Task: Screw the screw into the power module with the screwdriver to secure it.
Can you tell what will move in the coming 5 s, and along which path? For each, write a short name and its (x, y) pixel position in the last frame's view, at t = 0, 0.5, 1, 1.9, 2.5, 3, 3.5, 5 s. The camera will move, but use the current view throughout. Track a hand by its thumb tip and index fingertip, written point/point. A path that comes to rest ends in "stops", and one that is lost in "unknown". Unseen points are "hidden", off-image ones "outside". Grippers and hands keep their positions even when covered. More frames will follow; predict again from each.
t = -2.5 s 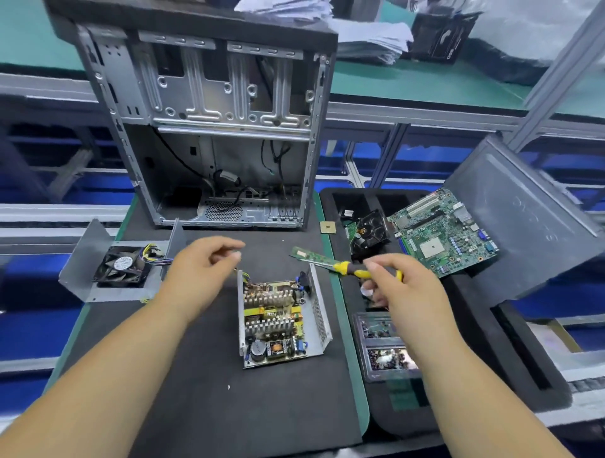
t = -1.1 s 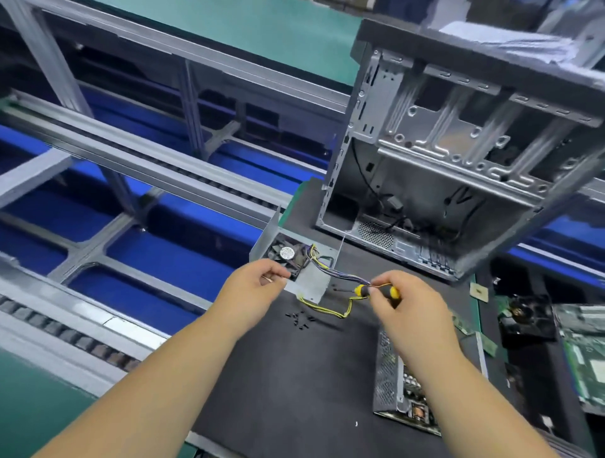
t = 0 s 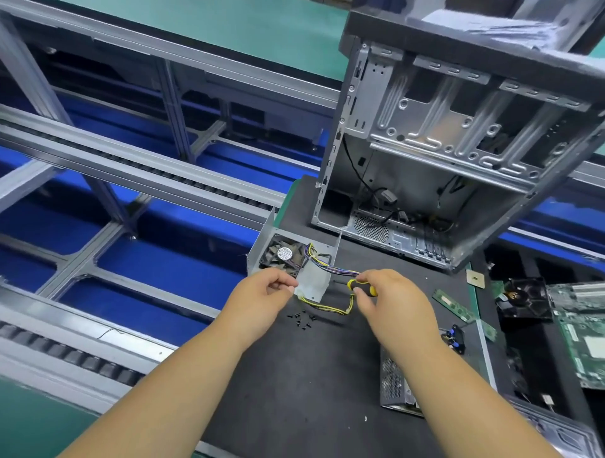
yellow and black screwdriver: (361, 287) (404, 297) (559, 369) outside outside outside outside (469, 441)
small black screw: hidden hidden (486, 350) hidden hidden outside outside (427, 447)
left hand: (290, 285)/(300, 283) (325, 289)/(334, 288) (420, 309)/(425, 314) (550, 425)/(570, 428) outside outside outside (383, 420)/(385, 389)
right hand: (358, 286)/(356, 277) (414, 304)/(412, 295) (568, 376)/(564, 365) outside outside outside outside (472, 435)/(479, 438)

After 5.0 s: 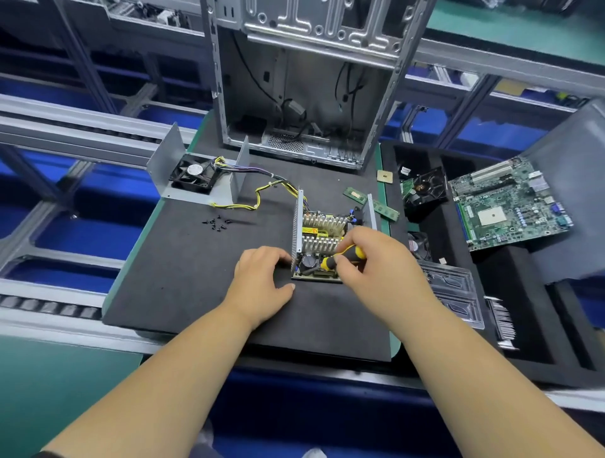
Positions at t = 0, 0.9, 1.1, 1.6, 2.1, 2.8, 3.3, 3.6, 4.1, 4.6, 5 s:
yellow and black screwdriver: (335, 262) (308, 259) (308, 260) (305, 258) (308, 255) (313, 258) (315, 255) (320, 255) (310, 257) stops
right hand: (337, 258)/(341, 256) (323, 257)/(309, 248) (305, 248)/(315, 243) (302, 249)/(316, 238) (307, 241)/(321, 232) (313, 245)/(329, 239) (323, 251)/(327, 240) (337, 244)/(337, 236) (307, 229)/(332, 237) (307, 234)/(336, 249) (309, 242)/(329, 236)

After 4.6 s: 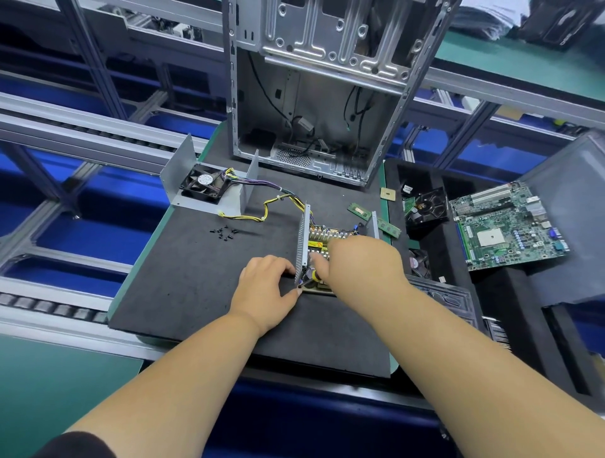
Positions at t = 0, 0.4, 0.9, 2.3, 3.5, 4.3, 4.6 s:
yellow and black screwdriver: (317, 275) (317, 273) (319, 272) (316, 259) (343, 212) (233, 203) (233, 206)
left hand: (300, 288)/(295, 275) (299, 289)/(294, 274) (299, 289)/(294, 275) (299, 289)/(294, 273) (225, 262)/(230, 253) (169, 227)/(173, 218) (171, 229)/(176, 220)
right hand: (314, 249)/(341, 264) (315, 257)/(335, 251) (322, 268)/(329, 259) (305, 255)/(320, 251) (349, 204)/(354, 210) (235, 199)/(237, 202) (233, 203)/(235, 205)

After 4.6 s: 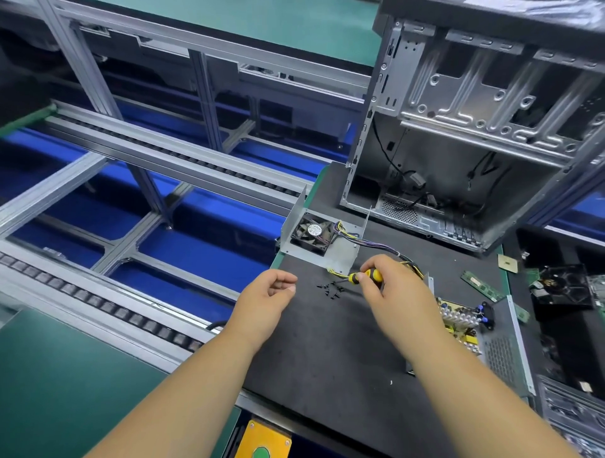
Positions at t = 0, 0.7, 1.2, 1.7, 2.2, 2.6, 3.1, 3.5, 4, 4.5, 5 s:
yellow and black screwdriver: (361, 277) (388, 267) (503, 320) outside outside outside (534, 304) (440, 244) (387, 237) (391, 241) (442, 236)
small black screw: (334, 283) (370, 288) (409, 292) outside outside outside (487, 235) (412, 188) (358, 214) (354, 217) hidden
left hand: (291, 287)/(298, 279) (315, 257)/(325, 257) (386, 283)/(394, 281) (543, 347)/(558, 347) outside (592, 356)/outside (483, 247)/(502, 241) (371, 196)/(374, 190) (311, 225)/(315, 225) (345, 253)/(353, 260) (409, 214)/(405, 208)
right hand: (362, 274)/(363, 276) (406, 265)/(402, 265) (531, 319)/(525, 319) outside outside outside (549, 339)/(532, 320) (453, 278)/(438, 264) (390, 267)/(386, 249) (392, 269)/(386, 261) (423, 254)/(429, 254)

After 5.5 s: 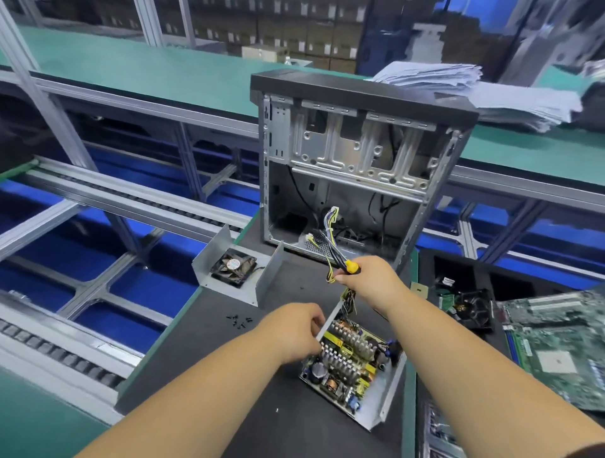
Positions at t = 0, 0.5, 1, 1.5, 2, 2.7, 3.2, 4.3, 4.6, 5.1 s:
yellow and black screwdriver: (350, 265) (382, 283) (381, 298) (380, 302) (399, 331) (359, 327) (348, 300) (410, 336) (422, 378) (433, 432)
open power supply module with wires: (350, 364) (332, 367) (330, 360) (334, 365) (335, 353) (323, 366) (327, 357) (328, 367) (328, 367) (330, 355)
small black screw: hidden hidden hidden hidden hidden hidden (317, 274) (366, 305) (367, 341) (368, 409)
left hand: (316, 346)/(324, 328) (312, 312)/(339, 318) (319, 306)/(321, 291) (289, 345)/(274, 327) (311, 339)/(306, 302) (295, 366)/(314, 316) (299, 346)/(308, 300) (364, 303)/(369, 304) (365, 344)/(366, 343) (349, 383)/(362, 342)
right hand: (335, 276)/(333, 279) (373, 292)/(379, 304) (371, 308)/(371, 311) (377, 309)/(373, 316) (388, 337)/(389, 345) (349, 337)/(361, 348) (339, 316)/(357, 314) (416, 344)/(417, 340) (439, 381)/(433, 378) (447, 431)/(448, 436)

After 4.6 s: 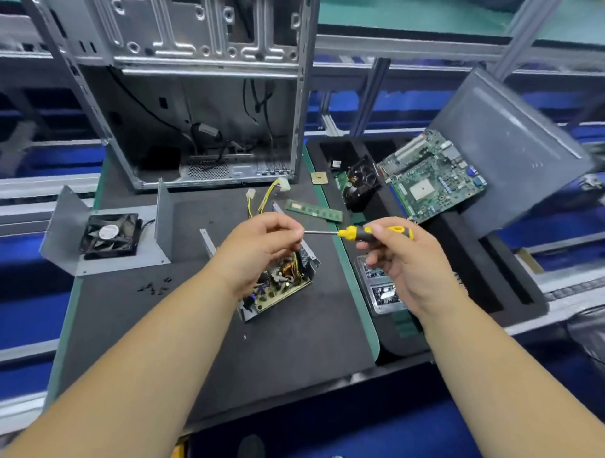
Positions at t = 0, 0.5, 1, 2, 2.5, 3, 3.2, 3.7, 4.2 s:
yellow and black screwdriver: (358, 233) (377, 269) (351, 274) (334, 275) (333, 275) (340, 275) (358, 273) (375, 263) (374, 267)
open power supply module with wires: (272, 276) (272, 262) (268, 267) stops
small black screw: (301, 229) (325, 283) (318, 291) hidden hidden hidden (311, 293) (312, 276) (311, 280)
left hand: (301, 233)/(302, 231) (300, 275)/(296, 234) (303, 300)/(274, 255) (303, 288)/(275, 249) (304, 288)/(277, 249) (301, 290)/(278, 250) (282, 283)/(289, 266) (298, 272)/(305, 275) (303, 276)/(309, 277)
right hand: (371, 228)/(366, 229) (386, 262)/(388, 265) (347, 271)/(357, 270) (328, 277)/(338, 267) (327, 277)/(336, 266) (336, 276)/(343, 267) (358, 270)/(368, 267) (383, 257)/(391, 258) (376, 271)/(382, 259)

